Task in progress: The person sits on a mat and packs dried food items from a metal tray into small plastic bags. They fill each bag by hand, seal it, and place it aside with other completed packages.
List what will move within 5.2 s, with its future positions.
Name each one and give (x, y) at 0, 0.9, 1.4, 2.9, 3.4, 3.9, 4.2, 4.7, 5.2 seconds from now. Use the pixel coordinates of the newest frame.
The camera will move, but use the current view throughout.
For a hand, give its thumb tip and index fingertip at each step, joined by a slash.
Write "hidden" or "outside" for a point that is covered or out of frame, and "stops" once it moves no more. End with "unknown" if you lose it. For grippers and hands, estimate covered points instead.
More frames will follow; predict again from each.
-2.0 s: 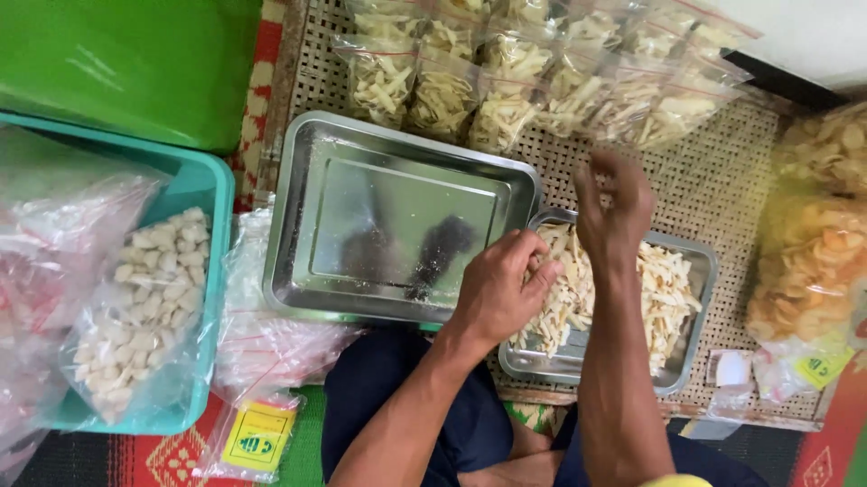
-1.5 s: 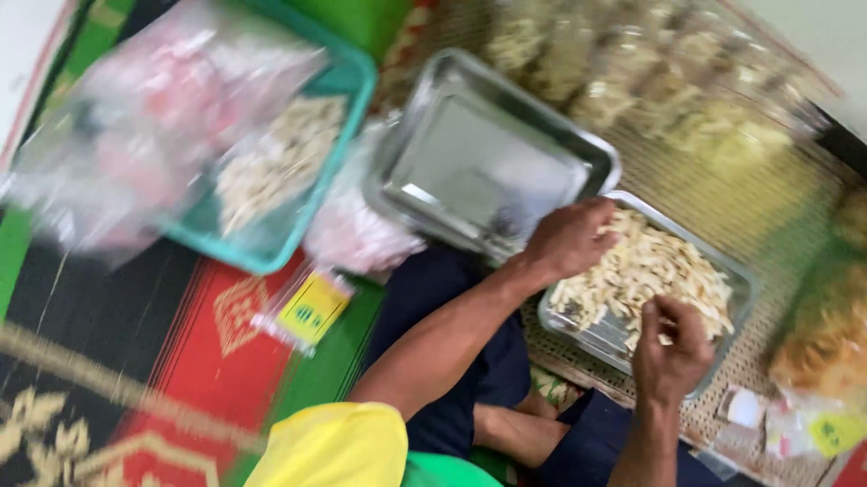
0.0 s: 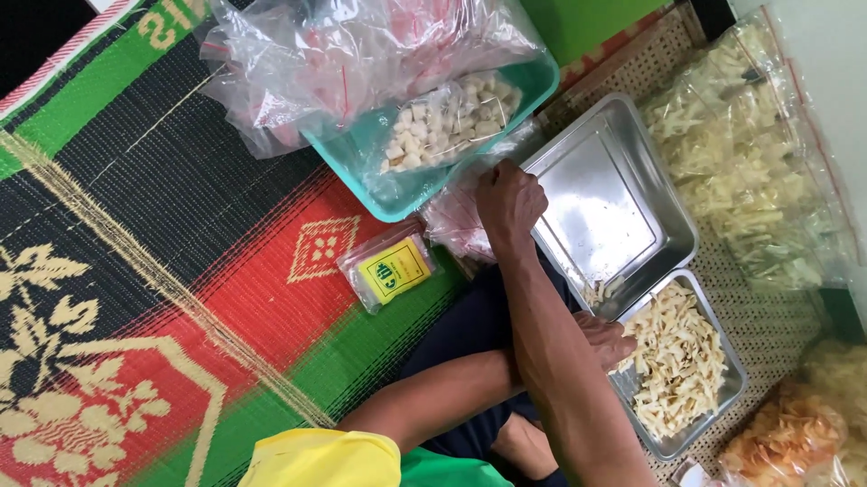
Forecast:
clear zip bag with red seal line: hidden (696, 365) (600, 376) (674, 446) (658, 441) (686, 411) (697, 399) (702, 389) (708, 396)
left hand: (477, 311)/(473, 314) (620, 340)/(631, 330) (601, 364)/(593, 358) (678, 445)/(668, 438) (645, 434)/(645, 428) (664, 438)/(745, 411) (672, 419)/(754, 393) (659, 394)/(714, 379) (684, 409)/(738, 387)
right hand: (496, 179)/(495, 188) (708, 391)/(707, 404) (651, 423)/(659, 428) (663, 451)/(662, 482) (667, 453)/(664, 455) (680, 421)/(680, 420) (696, 415)/(693, 414) (705, 401)/(705, 409) (701, 403)/(695, 408)

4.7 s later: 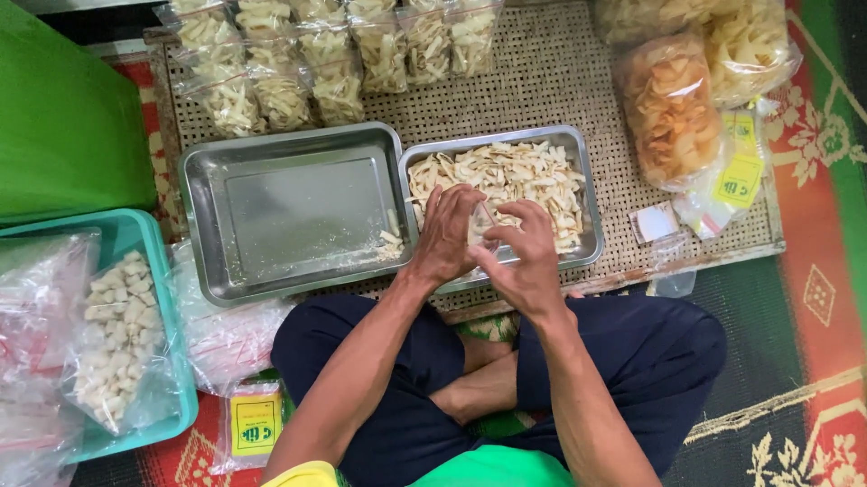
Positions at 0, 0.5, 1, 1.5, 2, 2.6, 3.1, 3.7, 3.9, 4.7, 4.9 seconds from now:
clear zip bag with red seal line: (481, 225) (483, 228) (442, 211) (439, 207) (456, 218) (442, 208) (442, 208) (453, 213) (453, 211) (449, 210) (456, 217)
left hand: (485, 252)/(487, 200) (496, 248)/(489, 195) (474, 226)/(434, 180) (466, 221)/(427, 170) (473, 229)/(458, 184) (466, 220)/(438, 175) (468, 220)/(437, 173) (474, 227)/(460, 186) (471, 224)/(451, 179) (471, 220)/(443, 176) (476, 229)/(455, 184)
right hand: (470, 245)/(486, 243) (479, 243)/(483, 250) (459, 247)/(483, 222) (480, 242)/(483, 236) (476, 225)/(477, 216) (455, 269)/(476, 241) (488, 244)/(488, 237) (453, 219)/(455, 201) (487, 202)/(493, 190) (484, 246)/(484, 241) (506, 239)/(510, 235)

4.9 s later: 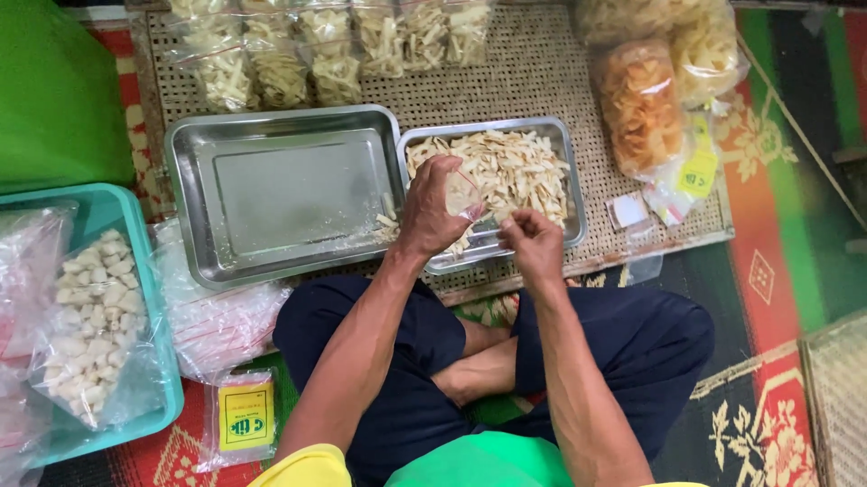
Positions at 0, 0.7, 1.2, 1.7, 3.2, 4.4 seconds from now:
clear zip bag with red seal line: (462, 195) (483, 230) (483, 249) (455, 209) (477, 166) (485, 177)
left hand: (480, 207)/(462, 162) (497, 242)/(493, 204) (508, 261)/(484, 215) (481, 215)/(446, 169) (499, 181)/(477, 129) (500, 189)/(487, 154)
right hand: (505, 220)/(508, 217) (496, 239)/(498, 228) (537, 251)/(541, 236) (459, 248)/(473, 233) (492, 204)/(493, 196) (526, 176)/(531, 174)

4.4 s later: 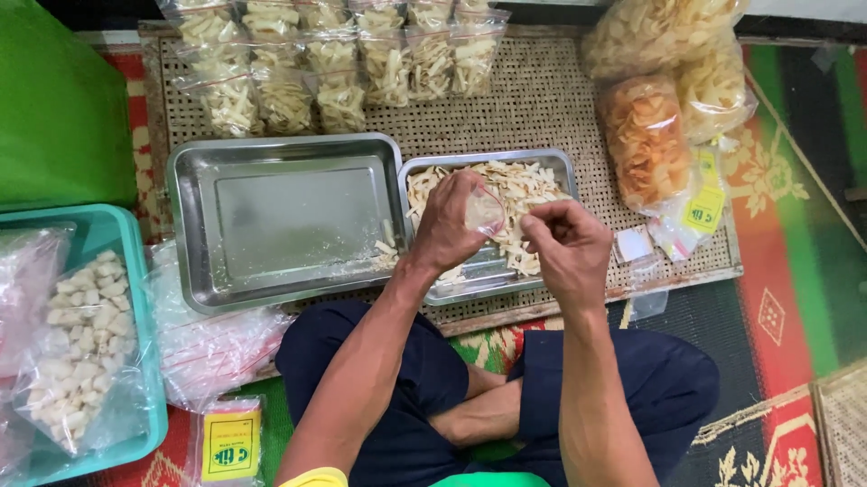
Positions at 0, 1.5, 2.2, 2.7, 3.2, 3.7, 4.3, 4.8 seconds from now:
clear zip bag with red seal line: (484, 212) (475, 204) (475, 206) (473, 206) (475, 207) (477, 212) (461, 197) (470, 202)
left hand: (499, 224)/(486, 190) (488, 220)/(472, 182) (490, 222)/(476, 181) (488, 223)/(473, 182) (490, 222)/(474, 185) (494, 228)/(479, 186) (476, 211)/(457, 171) (485, 221)/(470, 180)
right hand: (524, 216)/(529, 214) (509, 246)/(512, 238) (501, 231)/(512, 225) (456, 266)/(451, 254) (499, 247)/(503, 248) (507, 200)/(514, 188) (444, 260)/(445, 242) (502, 243)/(506, 244)

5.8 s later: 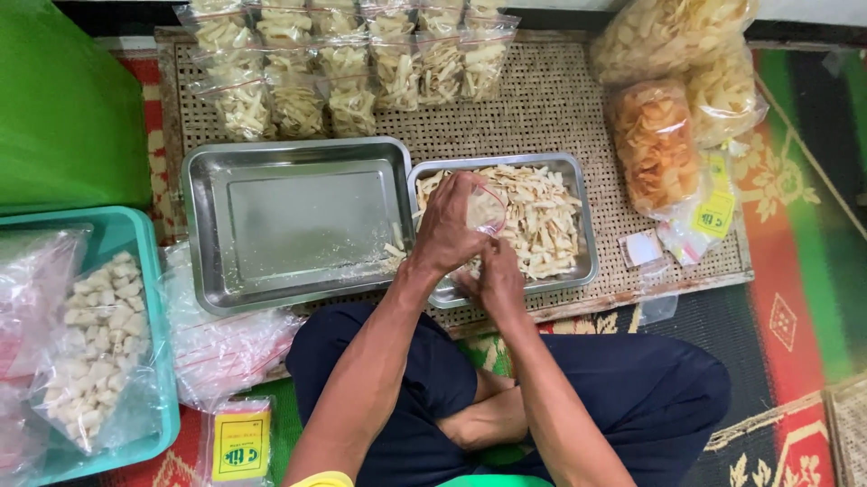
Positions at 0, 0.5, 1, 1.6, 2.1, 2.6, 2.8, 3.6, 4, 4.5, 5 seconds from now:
clear zip bag with red seal line: (485, 211) (486, 212) (495, 218) (504, 231) (590, 237) (708, 316) (702, 356) (597, 376) (482, 301) (434, 229) (467, 208)
left hand: (497, 225)/(485, 183) (499, 226)/(486, 187) (507, 233)/(500, 190) (514, 248)/(513, 206) (564, 290)/(523, 197) (655, 360)/(616, 304) (649, 396)/(603, 314) (675, 447)/(556, 285) (510, 298)/(466, 251) (472, 237)/(427, 197) (492, 220)/(464, 177)
right hand: (462, 274)/(478, 247) (494, 261)/(496, 248) (535, 210)/(538, 194) (516, 218)/(526, 203) (649, 216)/(654, 220) (805, 379)/(821, 327) (807, 396)/(822, 377) (608, 368)/(654, 394) (528, 307)/(522, 280) (440, 281)/(462, 252) (495, 260)/(500, 245)

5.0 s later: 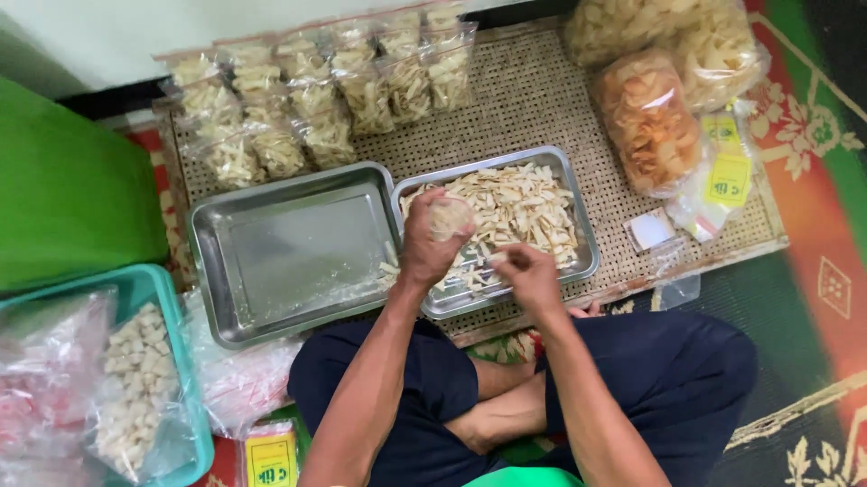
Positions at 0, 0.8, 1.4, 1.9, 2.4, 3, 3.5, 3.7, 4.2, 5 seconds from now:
left hand: (474, 228)/(441, 190) (474, 245)/(459, 201) (470, 240)/(453, 199) (467, 230)/(434, 193) (467, 234)/(437, 209) (464, 235)/(439, 210) (460, 233)/(435, 210) (461, 233)/(436, 212) (464, 239)/(440, 213) (463, 237)/(445, 212)
right hand: (489, 264)/(493, 248) (463, 218)/(467, 208) (461, 206)/(465, 203) (452, 271)/(454, 247) (474, 261)/(476, 259) (479, 215)/(483, 214) (459, 268)/(460, 265) (468, 268)/(468, 266) (498, 243)/(503, 243) (454, 225)/(450, 221)

